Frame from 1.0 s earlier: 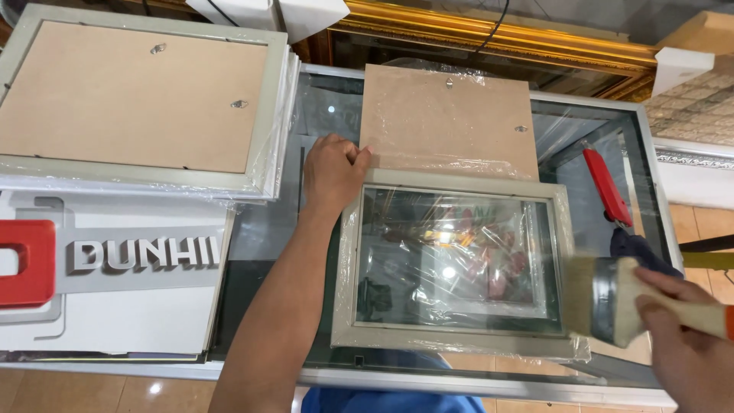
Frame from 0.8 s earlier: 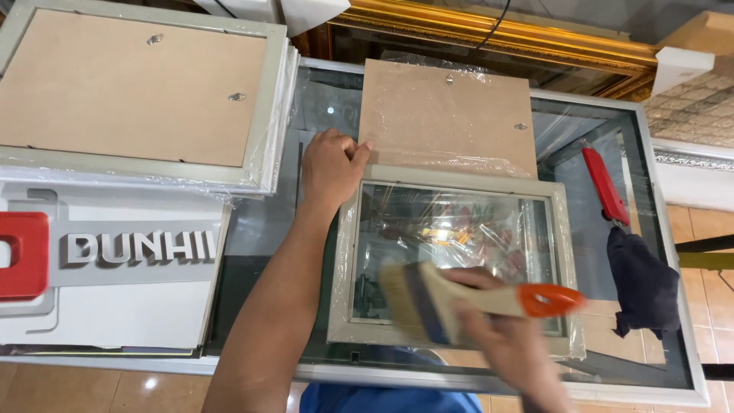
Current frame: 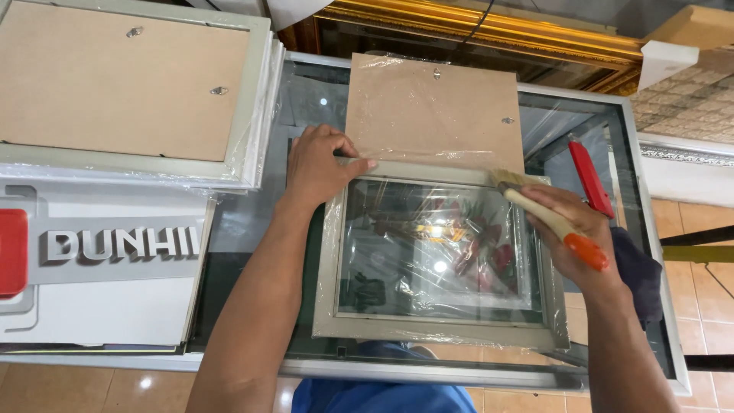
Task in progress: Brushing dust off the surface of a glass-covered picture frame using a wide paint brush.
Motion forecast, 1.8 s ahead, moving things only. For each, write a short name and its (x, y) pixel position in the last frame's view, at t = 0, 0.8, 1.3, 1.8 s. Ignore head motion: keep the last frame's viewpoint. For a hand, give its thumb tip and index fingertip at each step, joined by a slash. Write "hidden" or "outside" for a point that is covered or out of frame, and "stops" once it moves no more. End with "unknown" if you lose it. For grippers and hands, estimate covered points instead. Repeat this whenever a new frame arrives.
wide paint brush with orange-tipped handle: (548, 218) (476, 296) (427, 248) (397, 211)
left hand: (371, 168)/(352, 166) (373, 167)/(354, 151) (369, 159)/(363, 135) (347, 148)/(350, 123)
right hand: (525, 222)/(526, 193) (461, 302)/(429, 287) (421, 251)/(397, 226) (393, 220)/(366, 192)

